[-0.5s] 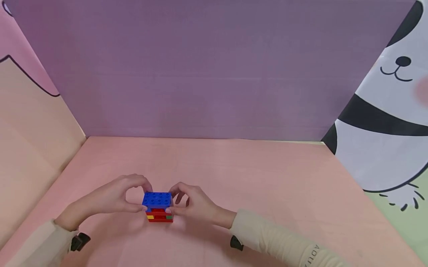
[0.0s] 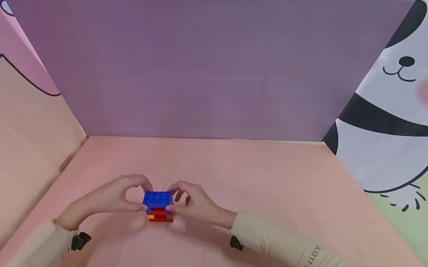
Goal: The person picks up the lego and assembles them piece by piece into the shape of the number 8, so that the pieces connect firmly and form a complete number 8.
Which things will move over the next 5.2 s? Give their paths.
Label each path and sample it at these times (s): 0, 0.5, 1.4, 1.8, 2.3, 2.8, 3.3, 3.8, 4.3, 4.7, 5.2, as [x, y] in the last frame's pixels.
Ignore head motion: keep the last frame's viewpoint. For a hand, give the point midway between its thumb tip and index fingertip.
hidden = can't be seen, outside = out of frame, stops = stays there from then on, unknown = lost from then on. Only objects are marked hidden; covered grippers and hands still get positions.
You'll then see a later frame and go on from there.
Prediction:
multicolored lego figure-eight assembly: [159, 207] [159, 207] [159, 207] [159, 207] [159, 207] [159, 207] [159, 207] [159, 207] [160, 205] [160, 202] [161, 198]
left hand: [161, 198] [161, 198] [161, 198] [161, 198] [160, 197] [160, 198] [160, 197] [159, 198] [161, 194] [163, 189] [164, 184]
right hand: [177, 198] [177, 198] [177, 198] [178, 197] [178, 197] [177, 197] [177, 198] [178, 197] [179, 193] [179, 190] [180, 185]

